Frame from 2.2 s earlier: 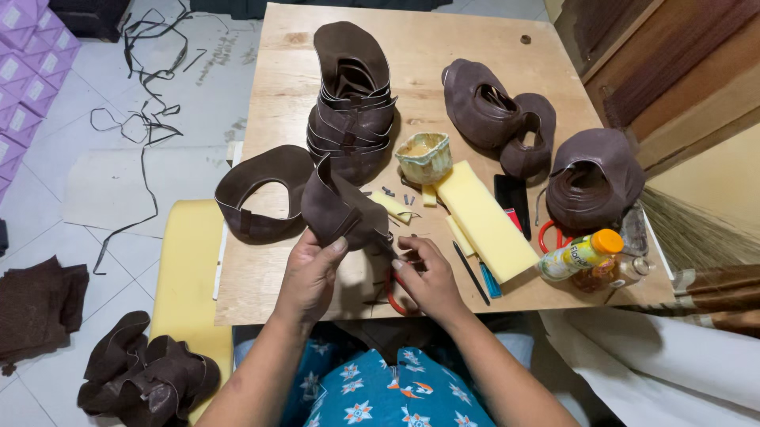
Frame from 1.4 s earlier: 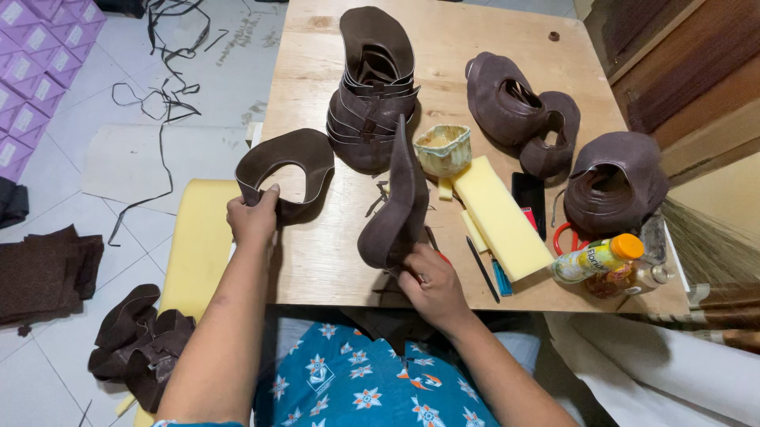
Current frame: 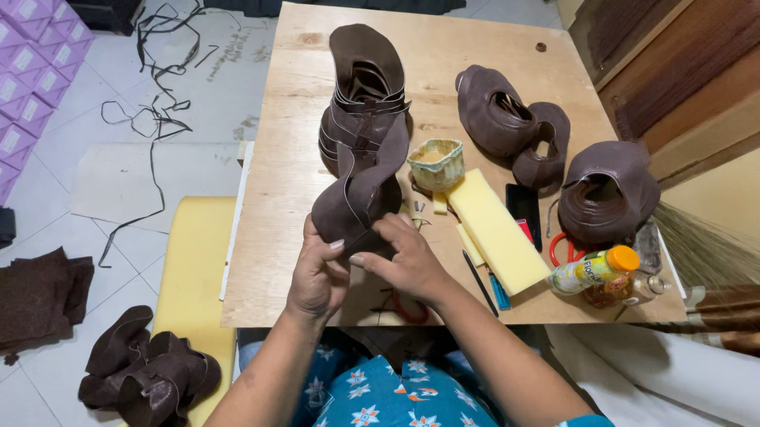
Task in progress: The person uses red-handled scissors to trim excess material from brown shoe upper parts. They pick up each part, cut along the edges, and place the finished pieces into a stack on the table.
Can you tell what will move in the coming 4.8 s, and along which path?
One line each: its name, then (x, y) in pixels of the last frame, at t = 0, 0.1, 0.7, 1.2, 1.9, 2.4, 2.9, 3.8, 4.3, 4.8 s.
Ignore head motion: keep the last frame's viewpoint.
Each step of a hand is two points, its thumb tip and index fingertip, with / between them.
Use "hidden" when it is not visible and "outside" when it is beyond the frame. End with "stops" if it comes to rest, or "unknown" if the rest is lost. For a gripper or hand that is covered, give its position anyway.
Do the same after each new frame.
brown leather shoe upper: (362, 196) (350, 177) outside outside outside (259, 7) hidden hidden hidden hidden
brown leather shoe upper: (347, 208) (334, 193) outside outside (276, 2) (259, 15) hidden hidden hidden hidden
tall nested stack of brown shoe uppers: (363, 101) (363, 101) (363, 101) (363, 101) (363, 101) (363, 101) (206, 58) outside (50, 195) (56, 189)
left hand: (338, 244)/(336, 202) (324, 221)/(323, 190) (281, 129)/(270, 123) (273, 95)/(263, 89) (273, 94)/(270, 78) (260, 100)/(243, 84) (191, 90)/(196, 113) outside (46, 192)/(49, 215) (62, 185)/(36, 187)
right hand: (361, 262)/(368, 240) (346, 239)/(355, 217) (302, 5)/outside outside (260, 57)/(278, 28) (241, 69)/(253, 36) (217, 128)/(203, 95) (153, 184)/(160, 160) (119, 166)/(123, 145) (114, 167)/(116, 148)

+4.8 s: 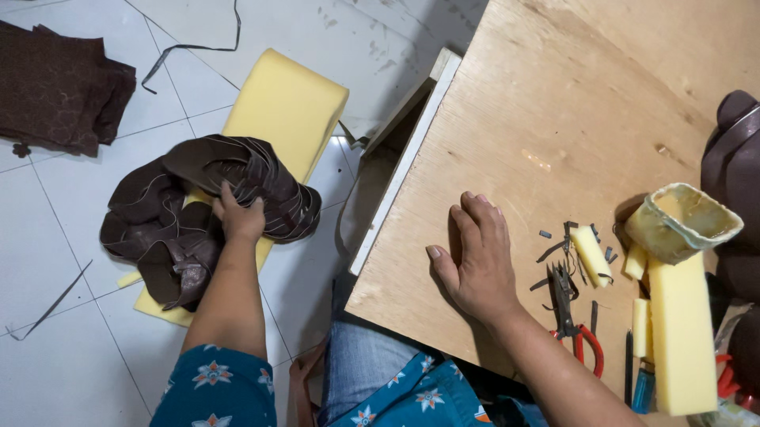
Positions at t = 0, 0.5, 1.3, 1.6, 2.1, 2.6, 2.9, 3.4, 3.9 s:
tall nested stack of brown shoe uppers: (247, 184) (239, 167) stops
loose bunch of brown shoe uppers: (180, 261) (180, 261) (179, 217) (189, 198) (203, 205) (339, 144) (446, 138) stops
loose bunch of brown shoe uppers: hidden hidden (216, 214) (216, 214) (216, 214) (216, 214) (216, 214) (216, 214) (198, 207)
left hand: (265, 185)/(208, 161) (253, 246)/(225, 241) (226, 213)/(189, 177) (228, 182)/(186, 148) (230, 191)/(193, 170) (338, 181)/(323, 158) (394, 131)/(432, 123) (180, 162)/(162, 157) (233, 190)/(185, 186)
right hand: (434, 250)/(458, 209) (416, 244)/(431, 207) (346, 180)/(359, 153) (343, 152)/(354, 129) (380, 161)/(391, 131) (373, 193)/(383, 164) (349, 187)/(363, 154) (352, 185)/(346, 161) (352, 181)/(344, 158)

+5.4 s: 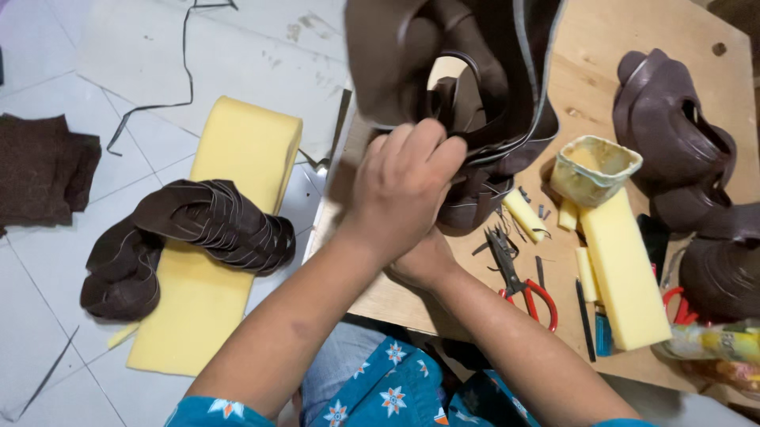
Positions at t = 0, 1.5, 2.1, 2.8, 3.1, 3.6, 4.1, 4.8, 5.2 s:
loose bunch of brown shoe uppers: (451, 77) (474, 156) (474, 156) (516, 179) (516, 176) (555, 181) (538, 217) (559, 233) (559, 233)
brown leather shoe upper: hidden hidden hidden hidden hidden hidden (655, 196) (702, 283) (607, 334)
yellow drink bottle with orange cap: (712, 342) (686, 302) (745, 369) outside outside outside outside outside outside
left hand: (443, 173)/(447, 167) (356, 305)/(322, 247) (355, 315)/(336, 261) (617, 262)/(667, 198) (634, 235)/(656, 142) (620, 244)/(643, 230) (618, 242)/(637, 232) (615, 386)/(650, 381) outside
right hand: (364, 244)/(369, 216) (661, 325)/(709, 304) (702, 366)/(755, 369) (717, 391)/outside (745, 423)/outside outside outside outside (595, 388)/(569, 357)

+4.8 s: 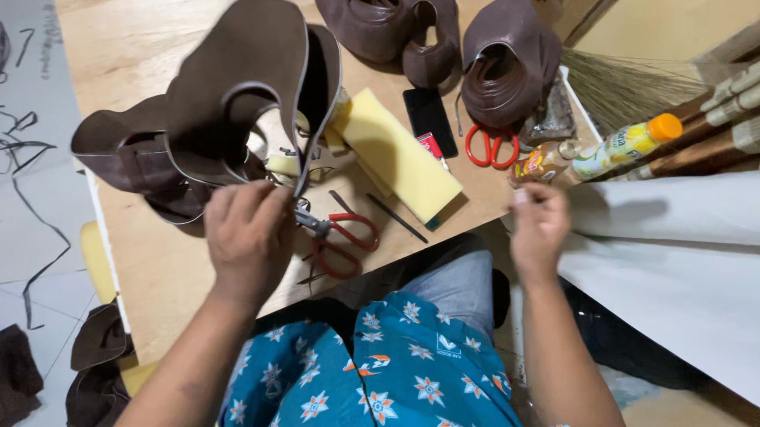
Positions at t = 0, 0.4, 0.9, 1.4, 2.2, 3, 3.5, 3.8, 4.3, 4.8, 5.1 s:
brown leather shoe upper: (243, 101) (301, 177) (262, 219) (234, 203) (286, 183) (167, 205) (158, 199) (212, 201) (226, 211) (233, 213) (239, 216)
brown leather shoe upper: (318, 89) (357, 168) (303, 205) (270, 201) (193, 194) stops
red-handled scissors: (327, 231) (327, 231) (327, 231) (327, 231) (327, 231) (339, 232) (360, 226) (351, 242) (342, 259) stops
left hand: (287, 209)/(288, 189) (323, 270)/(319, 243) (255, 250)/(257, 239) (191, 285)/(181, 263) (262, 262)/(239, 215) (195, 232)/(181, 203) (193, 232)/(175, 199) (233, 226)/(217, 195) (251, 229)/(237, 204) (255, 231)/(244, 205) (261, 237)/(251, 210)
right hand: (520, 190)/(526, 184) (347, 219)/(342, 211) (323, 253)/(310, 223) (275, 240)/(268, 200) (321, 251)/(316, 230) (343, 254)/(349, 230) (366, 262)/(361, 247) (345, 272)/(333, 254) (345, 283)/(337, 281) stops

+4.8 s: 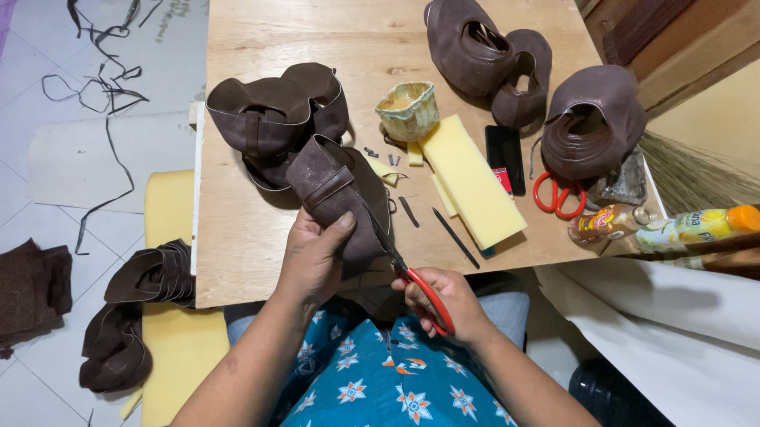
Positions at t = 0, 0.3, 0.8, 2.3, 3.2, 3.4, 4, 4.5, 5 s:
brown leather shoe upper: (335, 196) (338, 200) (336, 203) (361, 228) (361, 224) (359, 222) (351, 222) (356, 239) (351, 228)
red-handled scissors: (404, 269) (401, 269) (401, 271) (406, 265) (410, 263) (409, 263) (414, 259) (406, 272) (426, 253)
left hand: (351, 217)/(344, 191) (353, 223)/(348, 198) (332, 212)/(334, 189) (368, 241)/(373, 218) (366, 233)/(368, 205) (365, 230)/(367, 206) (341, 219)/(345, 186) (356, 225)/(353, 192) (345, 236)/(346, 191)
right hand: (408, 287)/(397, 287) (404, 284)/(394, 285) (408, 282)/(393, 292) (401, 270)/(400, 288) (408, 282)/(402, 278) (406, 281)/(399, 274) (412, 274)/(404, 267) (403, 285)/(400, 288) (422, 274)/(411, 272)

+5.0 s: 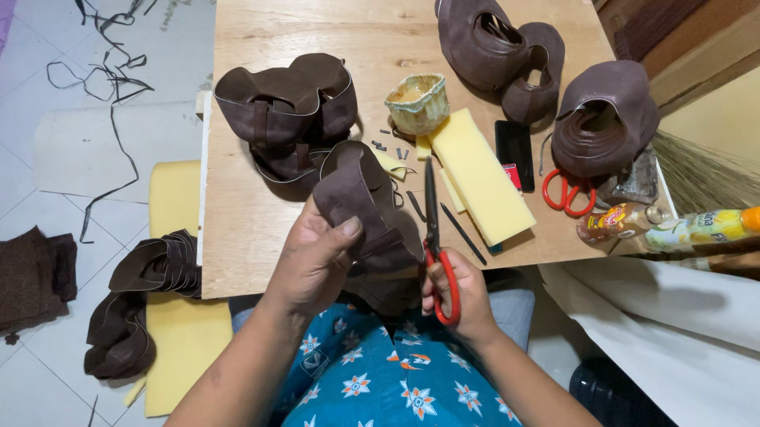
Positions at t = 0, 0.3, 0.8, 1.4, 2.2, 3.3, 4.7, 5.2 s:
brown leather shoe upper: (366, 219) (359, 166) (388, 87) (478, 105) (475, 124) stops
brown leather shoe upper: (354, 160) (354, 160) (352, 205) (323, 226) (357, 204) (332, 199) (354, 220) (342, 201)
red-handled scissors: (436, 247) (448, 225) (438, 137) (467, 139) (435, 221) (407, 263) (447, 210) (403, 247)
left hand: (356, 228)/(357, 183) (362, 247)/(376, 212) (332, 224)/(298, 199) (272, 233)/(284, 216) (379, 255)/(385, 219) (349, 222)/(344, 190) (360, 243)/(372, 217) (375, 240)/(378, 222)
right hand: (431, 267)/(420, 265) (412, 266)/(430, 227) (420, 172)/(437, 141) (477, 162)/(484, 138) (413, 257)/(421, 219) (408, 286)/(399, 277) (410, 251)/(423, 214) (388, 271)/(399, 234)

